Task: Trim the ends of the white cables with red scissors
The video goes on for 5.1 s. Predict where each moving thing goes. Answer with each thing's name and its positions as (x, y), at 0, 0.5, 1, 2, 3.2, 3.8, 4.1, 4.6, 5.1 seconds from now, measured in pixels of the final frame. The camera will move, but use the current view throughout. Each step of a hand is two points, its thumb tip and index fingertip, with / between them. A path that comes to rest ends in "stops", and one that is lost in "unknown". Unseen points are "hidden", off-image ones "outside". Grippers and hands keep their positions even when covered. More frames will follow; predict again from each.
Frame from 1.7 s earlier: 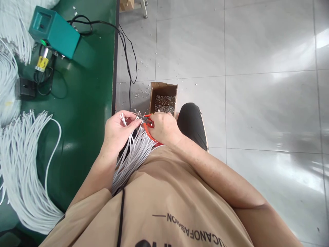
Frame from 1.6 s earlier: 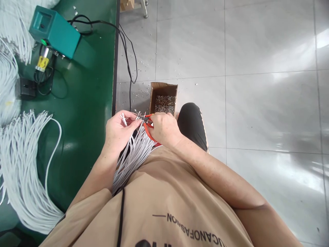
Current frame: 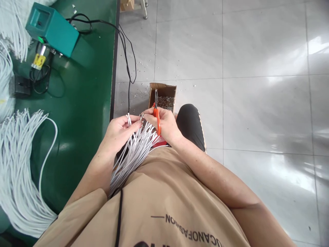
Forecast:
red scissors: (157, 115) (153, 116) (152, 113) (148, 123) (156, 114) (151, 119) (159, 112) (140, 117) (155, 115)
left hand: (144, 122)/(142, 120) (141, 123)/(141, 113) (142, 122)/(141, 111) (141, 121)/(137, 119) (142, 120)/(142, 126) (141, 120)/(138, 118) (140, 119)/(137, 117) (142, 125)/(143, 125) (138, 120)/(139, 118)
right hand: (146, 116)/(142, 116) (143, 115)/(144, 118) (136, 113)/(138, 115) (145, 123)/(151, 127) (144, 116)/(142, 117) (143, 121)/(143, 121) (146, 110)/(146, 113) (137, 117)/(139, 121) (143, 112)/(148, 121)

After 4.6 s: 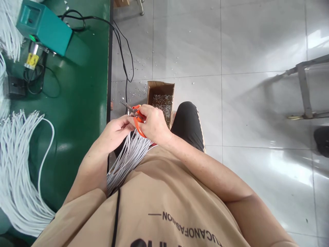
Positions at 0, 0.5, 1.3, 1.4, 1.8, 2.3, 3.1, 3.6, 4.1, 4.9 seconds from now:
red scissors: (137, 115) (152, 113) (143, 121) (144, 121) (144, 122) (151, 112) (146, 120) (150, 119) (151, 120) (172, 112)
large bundle of white cables: (130, 154) (129, 154) (128, 154) (128, 154) (128, 154) (129, 153) (130, 151) (129, 152) (131, 152) (144, 159)
left hand: (139, 124)/(140, 123) (135, 119)/(136, 116) (137, 119)/(135, 119) (137, 119)/(135, 118) (134, 119)/(136, 122) (136, 119)/(136, 127) (135, 119)/(135, 109) (139, 121)/(132, 108) (138, 120)/(131, 105) (159, 100)/(151, 81)
right hand: (133, 115)/(136, 120) (139, 110)/(145, 119) (142, 123)/(148, 126) (144, 123)/(148, 125) (144, 122)/(148, 124) (137, 116)/(138, 119) (145, 121)/(150, 125) (153, 119)/(155, 123) (154, 119)/(158, 124) (177, 110)/(176, 113)

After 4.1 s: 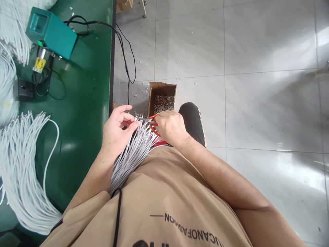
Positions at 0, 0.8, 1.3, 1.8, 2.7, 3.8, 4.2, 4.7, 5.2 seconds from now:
red scissors: (152, 121) (173, 114) (164, 109) (163, 106) (167, 121) (158, 134) (158, 135) (158, 134) (154, 137)
large bundle of white cables: (131, 154) (144, 160) (144, 160) (137, 159) (140, 175) (138, 189) (138, 191) (137, 190) (132, 194)
left hand: (138, 122)/(132, 107) (159, 102)/(151, 83) (107, 120)/(102, 110) (128, 153)/(125, 145) (152, 134)/(152, 120) (144, 143)/(143, 131) (143, 142)/(143, 131) (142, 143)/(138, 129) (140, 145)/(138, 130)
right hand: (155, 120)/(158, 125) (177, 112)/(177, 115) (162, 108)/(168, 113) (156, 108)/(163, 113) (157, 123)/(160, 129) (157, 133)/(162, 136) (158, 134)/(162, 135) (152, 136)/(162, 136) (153, 136)/(158, 138)

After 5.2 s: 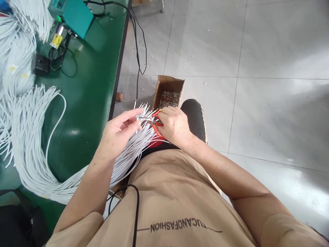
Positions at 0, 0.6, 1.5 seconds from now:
red scissors: (155, 120) (155, 124) (163, 122)
large bundle of white cables: (125, 156) (123, 162) (131, 159)
left hand: (141, 122)/(140, 108) (140, 128)/(139, 114) (143, 130)/(137, 111)
right hand: (154, 119)/(159, 122) (151, 123)/(161, 127) (146, 123)/(150, 129)

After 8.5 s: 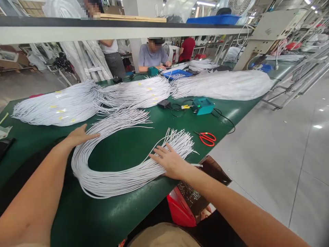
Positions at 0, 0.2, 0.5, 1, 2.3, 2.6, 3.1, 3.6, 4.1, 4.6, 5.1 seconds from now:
red scissors: (206, 139) (206, 139) (206, 139) (206, 139) (206, 139) (200, 138) (199, 144) (199, 145) (206, 163) (226, 217) hidden
large bundle of white cables: (111, 184) (111, 183) (108, 186) (100, 207) (128, 195) (100, 196) (135, 189) (118, 197) (132, 193) (134, 177) (134, 178)
right hand: (162, 171)/(150, 154) (172, 157)/(156, 144) (163, 160)/(148, 146) (162, 169)/(153, 161) (184, 144)/(181, 132) (203, 139)/(201, 137) (203, 145)/(203, 145) (206, 150)/(202, 148) (208, 169)/(201, 161) unknown

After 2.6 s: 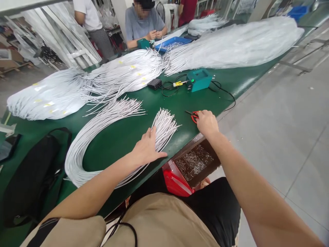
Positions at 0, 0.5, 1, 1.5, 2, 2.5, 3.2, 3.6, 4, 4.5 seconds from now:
red scissors: (195, 117) (193, 123) (193, 125) (195, 143) (201, 195) hidden (215, 193) (215, 195) (215, 193) (214, 187)
large bundle of white cables: (90, 177) (123, 170) (116, 176) (120, 174) (127, 159) (127, 160) (84, 172) stops
small bunch of white cables: hidden hidden hidden hidden hidden hidden (157, 162) (164, 167) (182, 209) (193, 200)
left hand: (167, 154)/(154, 126) (158, 129)/(153, 120) (131, 116)/(131, 113) (148, 129)/(148, 121) (159, 135)/(151, 123) (156, 139)/(153, 126) (158, 165)/(158, 158) (163, 172)/(160, 171) (192, 228)/(182, 221) (216, 216)/(213, 207)
right hand: (199, 118)/(197, 116) (198, 125)/(198, 124) (200, 130)/(197, 127) (197, 148)/(191, 141) unknown

